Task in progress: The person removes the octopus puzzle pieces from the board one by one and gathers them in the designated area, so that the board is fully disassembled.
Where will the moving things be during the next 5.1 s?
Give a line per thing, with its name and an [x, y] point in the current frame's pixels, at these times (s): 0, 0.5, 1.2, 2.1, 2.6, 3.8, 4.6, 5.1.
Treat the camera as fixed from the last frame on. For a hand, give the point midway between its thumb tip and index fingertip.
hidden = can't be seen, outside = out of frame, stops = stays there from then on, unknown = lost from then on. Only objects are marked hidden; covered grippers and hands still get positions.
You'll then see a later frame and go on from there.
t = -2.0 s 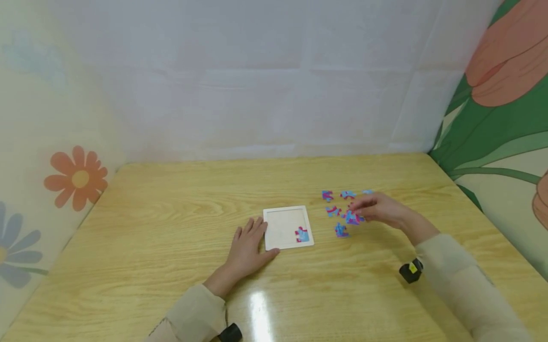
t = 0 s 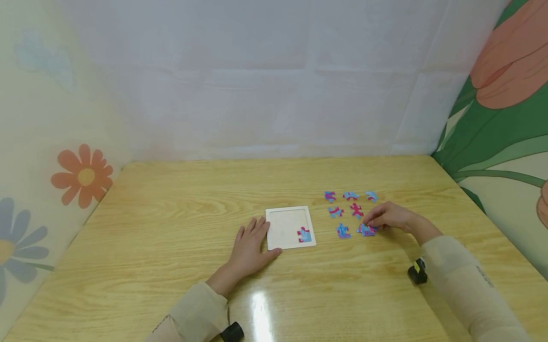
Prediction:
right hand: [347, 222] [349, 221] [348, 219] [332, 202] [310, 208] [287, 226] [282, 223] [281, 224]

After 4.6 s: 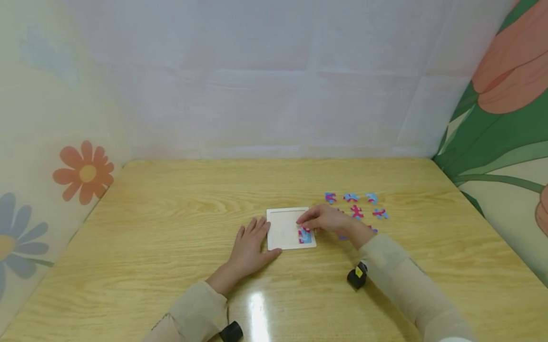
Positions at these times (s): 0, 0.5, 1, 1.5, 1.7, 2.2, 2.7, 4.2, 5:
light blue corner puzzle piece with red tabs: [305, 237] [306, 236] [307, 236] [307, 237] [307, 237] [306, 236] [307, 234] [320, 221] [356, 214]
right hand: [282, 223] [282, 225] [283, 227] [285, 229] [283, 229] [285, 229] [290, 226] [301, 212] [337, 204]

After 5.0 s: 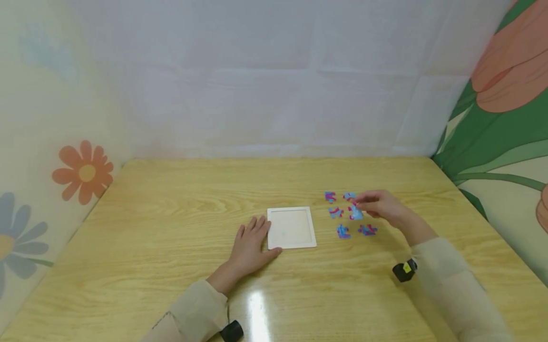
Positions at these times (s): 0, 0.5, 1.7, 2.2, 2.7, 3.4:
light blue corner puzzle piece with red tabs: [355, 213] [379, 216] [393, 228] stops
right hand: [336, 203] [358, 206] [371, 219] stops

